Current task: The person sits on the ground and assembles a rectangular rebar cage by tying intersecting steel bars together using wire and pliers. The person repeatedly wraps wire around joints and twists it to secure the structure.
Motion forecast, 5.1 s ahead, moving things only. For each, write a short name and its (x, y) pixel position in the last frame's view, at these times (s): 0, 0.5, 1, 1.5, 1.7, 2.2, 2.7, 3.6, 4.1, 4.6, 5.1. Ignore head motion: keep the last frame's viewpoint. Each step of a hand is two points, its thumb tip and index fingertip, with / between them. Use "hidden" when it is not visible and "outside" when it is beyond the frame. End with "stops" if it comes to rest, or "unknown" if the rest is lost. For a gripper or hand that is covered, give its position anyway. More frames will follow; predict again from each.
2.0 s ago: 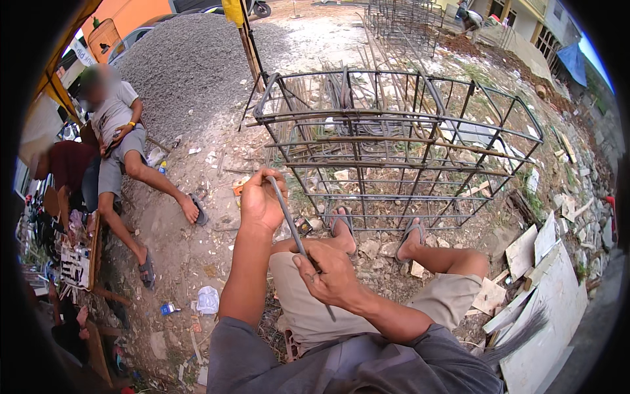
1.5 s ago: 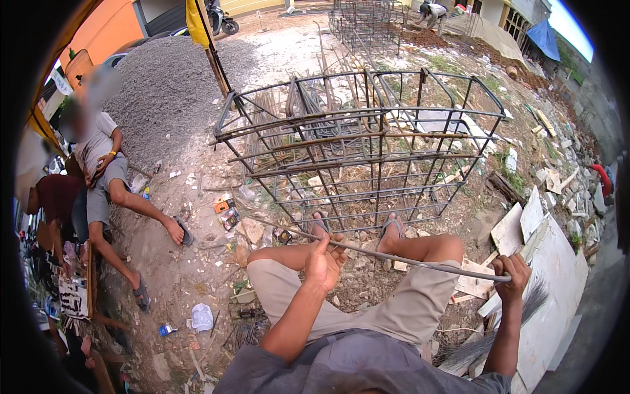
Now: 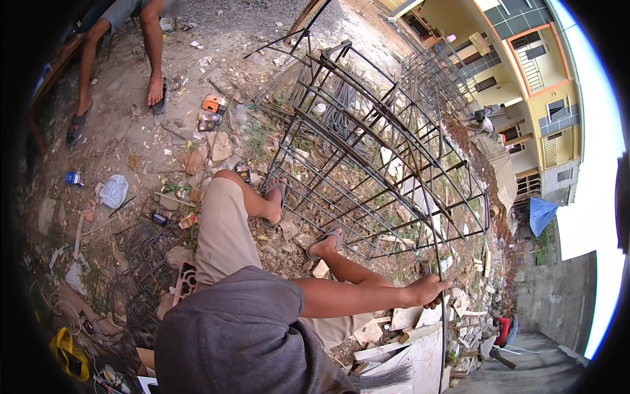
bent steel rebar rod: (440, 274) (403, 222) (394, 193) (383, 180) (371, 174) (368, 170) (365, 165) (379, 154) (375, 154) (402, 163) (410, 144)
left hand: (452, 280)/(442, 295) (404, 206)/(398, 217) (379, 201)/(392, 219) (368, 207)/(372, 218) (355, 206)/(360, 218) (345, 192)/(352, 213) (346, 189)/(353, 210) (346, 168)/(357, 183) (353, 191)/(359, 184) (392, 180)/(393, 183) (409, 163)/(399, 166)
right hand: outside (374, 314)/(380, 319) (381, 246)/(391, 255) (373, 234)/(384, 229) (362, 234)/(374, 221) (357, 229)/(366, 217) (350, 225)/(361, 225) (356, 235)/(363, 226) (351, 259)/(352, 252) (391, 246)/(399, 245) (414, 208)/(421, 217)

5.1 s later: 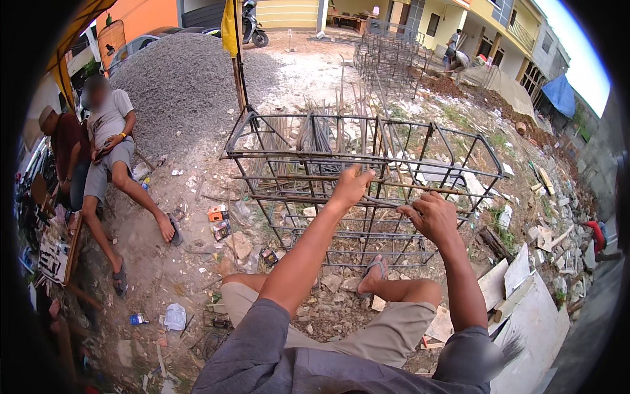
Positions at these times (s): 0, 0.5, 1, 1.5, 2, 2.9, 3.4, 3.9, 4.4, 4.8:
bent steel rebar rod: (363, 156) (375, 157) (382, 150) (389, 145) (390, 144) (385, 149) (380, 146) (361, 145) (378, 148) (377, 147)
left hand: (376, 172)/(372, 180) (370, 184)/(360, 142) (374, 173)/(361, 154) (370, 173)/(360, 157) (371, 174)/(359, 157) (375, 167)/(365, 160) (363, 154)/(360, 159) (350, 158)/(350, 161) (366, 153)/(360, 153) (369, 142)/(360, 140)
right hand: (404, 212)/(420, 214) (399, 191)/(419, 195) (400, 179)/(417, 177) (400, 178)/(415, 164) (397, 180)/(415, 163) (397, 182)/(414, 169) (398, 179)/(414, 170) (393, 184)/(410, 171) (399, 182)/(414, 167) (403, 180)/(416, 171)

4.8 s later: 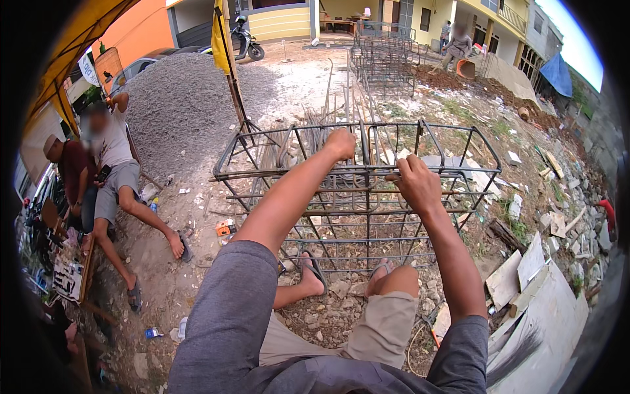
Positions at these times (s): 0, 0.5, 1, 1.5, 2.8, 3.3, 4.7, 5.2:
bent steel rebar rod: (362, 148) (362, 146) (365, 146) (365, 147) (368, 153) (377, 161) (368, 137) hidden
rectangular rebar cage: (358, 192) (358, 192) (358, 192) (358, 192) (358, 192) (358, 192) (359, 187) (351, 175)
left hand: (356, 144)/(347, 142) (359, 148)/(352, 150) (358, 143)/(346, 146) (359, 136)/(356, 143) (374, 133)/(354, 147) (381, 133)/(359, 144) (379, 162)/(369, 146) (351, 253)/(348, 244)
right hand: (391, 178)/(403, 167) (392, 172)/(404, 166) (392, 174)/(402, 166) (393, 175)/(404, 166) (397, 173)/(404, 162) (403, 166)/(408, 154) (392, 154)/(400, 146) (376, 110)/(384, 105)

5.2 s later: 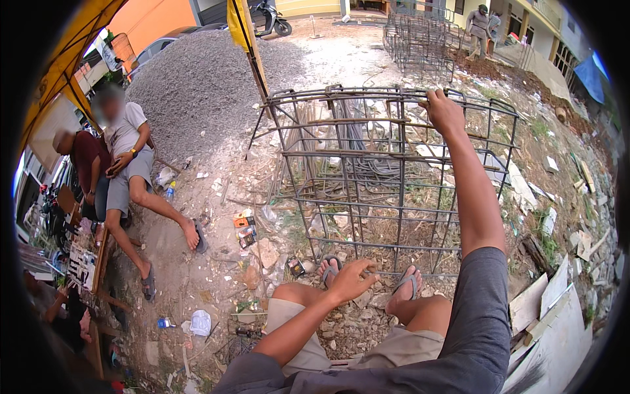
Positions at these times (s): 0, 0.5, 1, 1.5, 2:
left hand: (380, 277)/(377, 264) (379, 267)/(375, 256) (374, 276)/(369, 265) (277, 309)/(268, 293) (299, 293)/(290, 282)
right hand: (425, 104)/(434, 99) (425, 93)/(431, 86) (462, 248)/(470, 246) (435, 325)/(442, 317) (438, 221)/(453, 196)

